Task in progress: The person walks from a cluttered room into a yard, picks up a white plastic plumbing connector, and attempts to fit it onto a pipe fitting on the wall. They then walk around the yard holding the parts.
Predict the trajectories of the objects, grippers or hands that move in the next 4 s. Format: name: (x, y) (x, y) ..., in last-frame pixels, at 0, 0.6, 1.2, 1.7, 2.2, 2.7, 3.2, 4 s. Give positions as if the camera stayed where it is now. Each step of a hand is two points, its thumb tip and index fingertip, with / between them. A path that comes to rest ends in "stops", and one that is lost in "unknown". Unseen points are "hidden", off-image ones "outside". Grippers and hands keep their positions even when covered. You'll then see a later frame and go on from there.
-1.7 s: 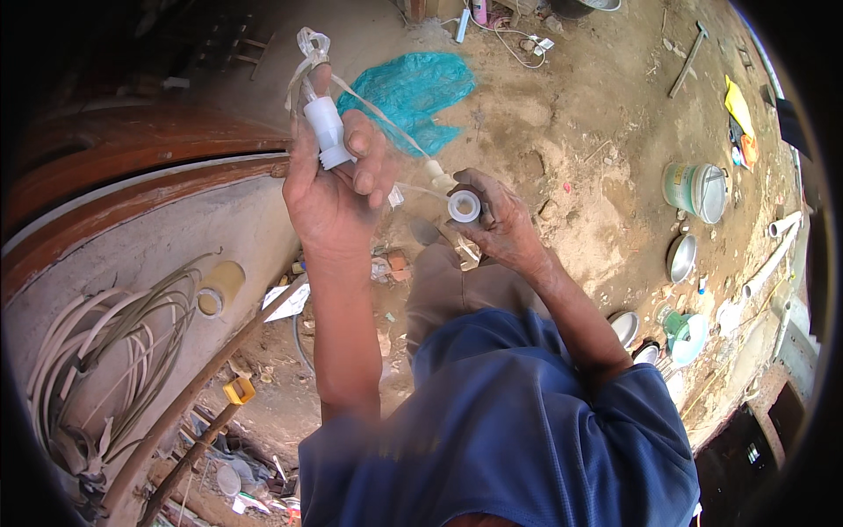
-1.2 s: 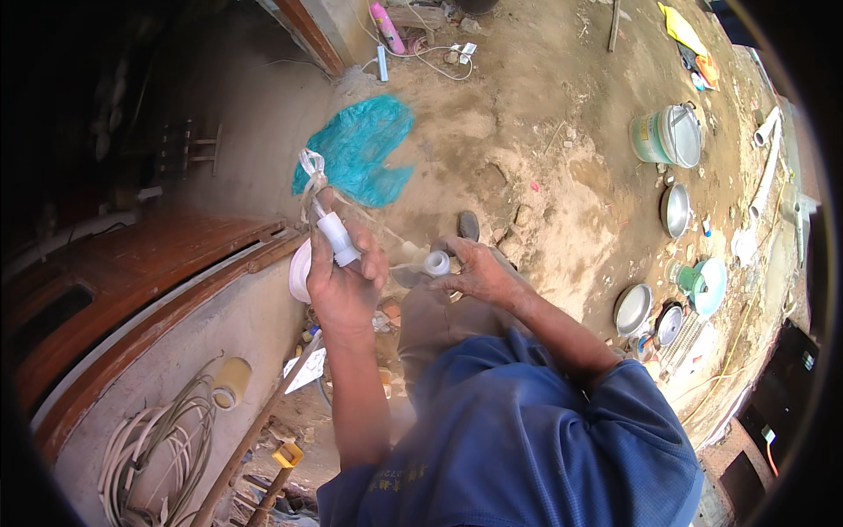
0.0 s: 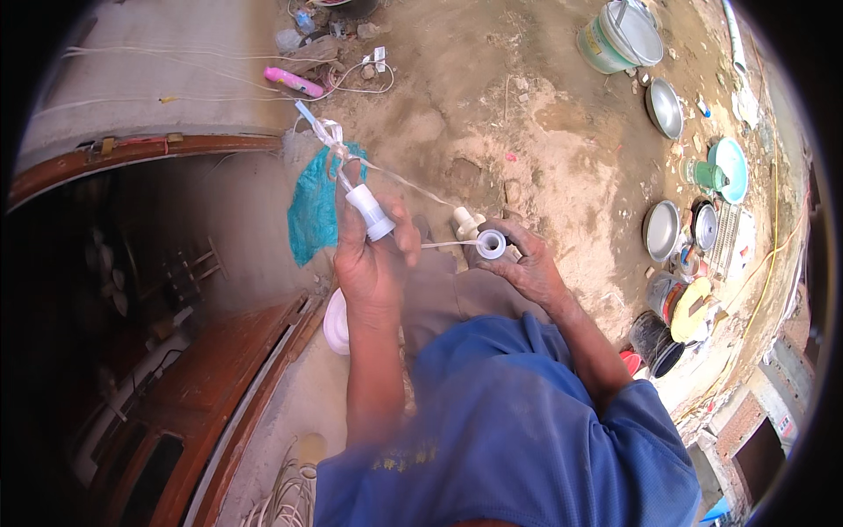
white lamp sockets joined by a cord: (369, 212) (430, 183) (518, 140) (558, 70) (594, 27) (658, 102) (679, 103) (679, 75)
left hand: (342, 208)/(355, 165) (427, 164)/(440, 135) (540, 117)/(541, 96) (565, 54)/(563, 49) (599, 12)/(603, 12) (672, 90)/(672, 93) (693, 90)/(695, 100) (692, 64)/(693, 73)
right hand: (482, 268)/(485, 229) (501, 259)/(505, 224) (564, 236)/(567, 202) (599, 169)/(596, 149) (621, 124)/(619, 114) (654, 181)/(652, 175) (670, 171)/(666, 169) (674, 146)/(669, 143)

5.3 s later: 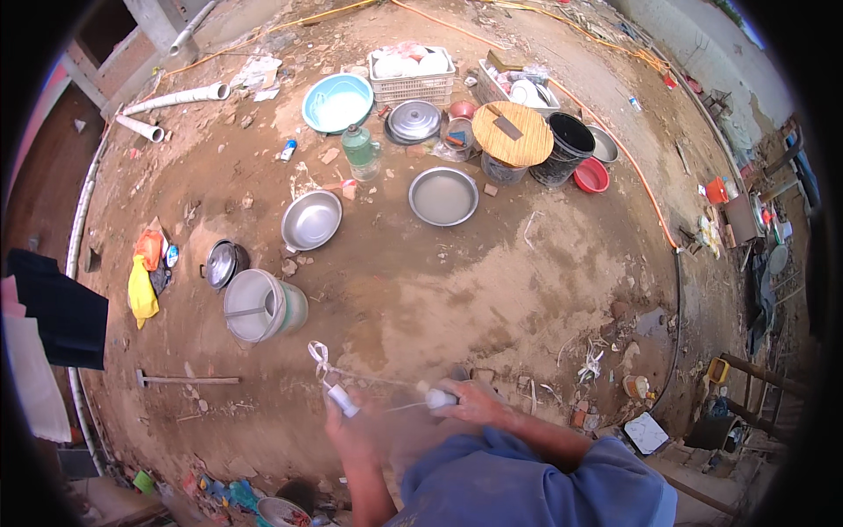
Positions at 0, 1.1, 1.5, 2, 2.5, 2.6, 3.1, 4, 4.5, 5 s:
white lamp sockets joined by a cord: (342, 401) (411, 361) (426, 349) (441, 287) (522, 216) (543, 205) (612, 186) (642, 136) (671, 139) (678, 133)
left hand: (327, 399)/(333, 375) (415, 354)/(411, 326) (429, 338)/(427, 317) (435, 268)/(440, 261) (532, 185)/(541, 186) (556, 177)/(564, 178) (621, 161)/(627, 168) (650, 120)/(655, 125) (676, 125)/(678, 131) (679, 122)/(680, 127)
right hand: (436, 412)/(435, 389) (478, 393)/(480, 372) (493, 374)/(493, 353) (508, 323)/(508, 305) (561, 273)/(560, 260) (575, 265)/(575, 252) (632, 237)/(629, 230) (656, 187)/(655, 190) (682, 180)/(679, 180) (694, 169)/(692, 171)

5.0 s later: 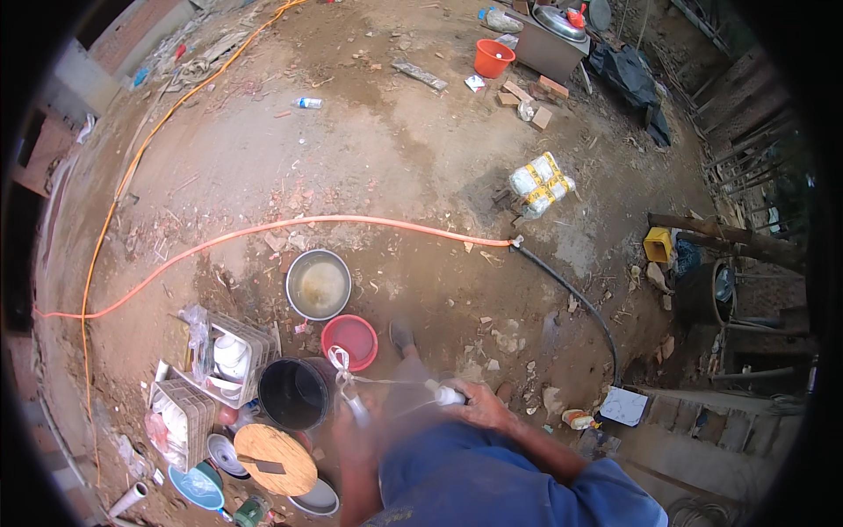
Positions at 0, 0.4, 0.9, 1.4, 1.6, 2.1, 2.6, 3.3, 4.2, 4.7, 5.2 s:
white lamp sockets joined by a cord: (358, 410) (325, 320) (314, 237) (306, 203) (290, 180) (254, 151) (238, 117) (178, 122) (125, 110) (113, 121) (98, 128)
left hand: (338, 402)/(350, 392) (304, 307)/(318, 297) (294, 221)/(308, 213) (285, 192)/(299, 184) (270, 171)/(281, 163) (232, 143)/(240, 139) (219, 109)/(222, 109) (162, 123)/(167, 119) (112, 108)/(116, 105) (104, 125)/(106, 121) (91, 132)/(94, 128)
right hand: (442, 409)/(442, 387) (423, 351)/(423, 323) (418, 257)/(414, 239) (398, 199)/(395, 191) (375, 175)/(372, 165) (327, 130)/(326, 127) (297, 89)/(294, 92) (221, 88)/(220, 90) (158, 88)/(157, 92) (135, 97)/(137, 100) (115, 104)/(116, 107)

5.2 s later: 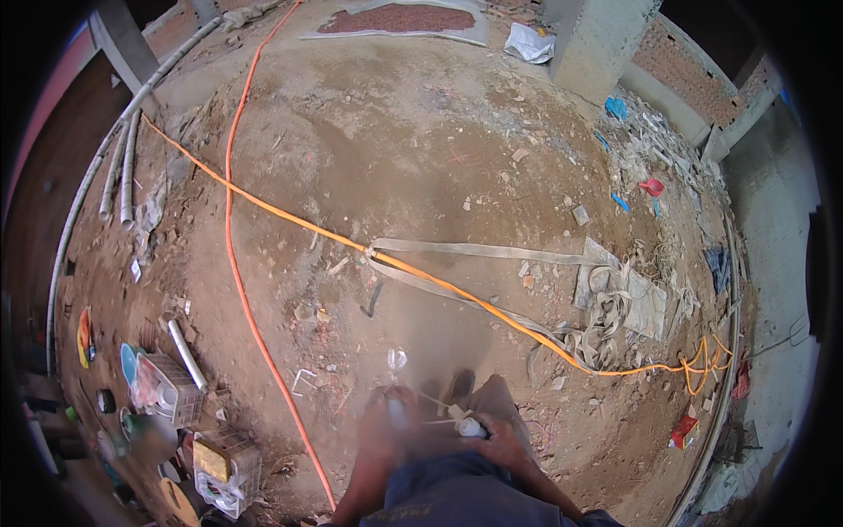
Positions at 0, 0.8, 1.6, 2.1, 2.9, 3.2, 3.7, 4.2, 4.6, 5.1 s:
white lamp sockets joined by a cord: (396, 414) (422, 287) (358, 207) (353, 202) (310, 161) (314, 132) (332, 122) (337, 136) (321, 170) (298, 214)
left hand: (384, 394)/(399, 393) (406, 254)/(422, 254) (335, 176)/(348, 173) (330, 179)/(337, 178) (292, 139)/(296, 137) (292, 114)/(299, 112) (322, 102)/(316, 102) (325, 116)/(323, 117) (305, 151)/(316, 151) (275, 194)/(288, 193)
right hand: (464, 441)/(469, 419) (489, 324)/(488, 304) (435, 235)/(435, 226) (416, 221)/(418, 212) (383, 199)/(386, 189) (378, 165)/(379, 155) (387, 148)/(388, 141) (389, 156)/(392, 149) (392, 190)/(391, 177) (386, 227)/(383, 214)

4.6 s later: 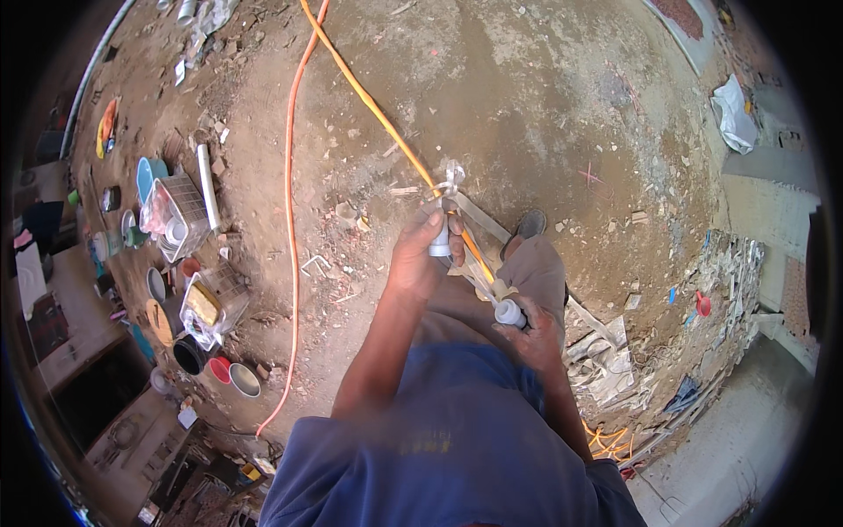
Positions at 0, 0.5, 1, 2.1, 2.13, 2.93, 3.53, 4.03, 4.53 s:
white lamp sockets joined by a cord: (440, 238) (385, 277) (388, 342) (292, 347) (288, 344) (195, 241) (145, 220) (126, 191) (121, 136)
left hand: (434, 217)/(449, 205) (366, 252)/(384, 255) (364, 325)/(382, 332) (253, 340)/(267, 338) (249, 339)/(263, 338) (170, 238)/(180, 233) (117, 214)/(125, 211) (101, 185)/(108, 182) (109, 122)/(115, 125)
right hand: (497, 327)/(509, 300) (466, 352)/(472, 326) (463, 354)/(466, 332) (344, 325)/(338, 300) (340, 323)/(333, 298) (236, 213)/(240, 194) (176, 206)/(183, 192) (153, 180)/(157, 169) (138, 133)/(144, 126)

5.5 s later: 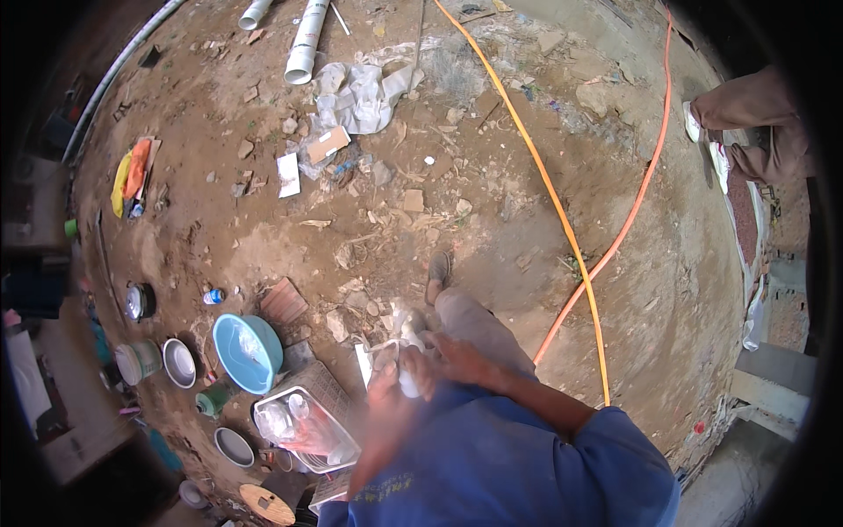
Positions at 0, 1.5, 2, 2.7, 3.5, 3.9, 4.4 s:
white lamp sockets joined by a cord: (410, 377) (326, 122) (372, 134) (414, 154) (416, 176) (401, 170) (405, 143)
thin metal wire: hidden hidden hidden (497, 122) (454, 124) (443, 111) (439, 129)
left hand: (387, 366)/(411, 372) (312, 118)/(327, 123) (355, 130)/(366, 137) (402, 148)/(416, 153) (402, 172)/(416, 178) (392, 167)/(403, 174) (399, 139)/(409, 142)
right hand: (425, 368)/(419, 342) (380, 174)/(381, 163) (466, 144)/(474, 140) (490, 136)/(503, 131) (457, 138)/(460, 142) (447, 124)/(446, 126) (444, 143)/(441, 145)

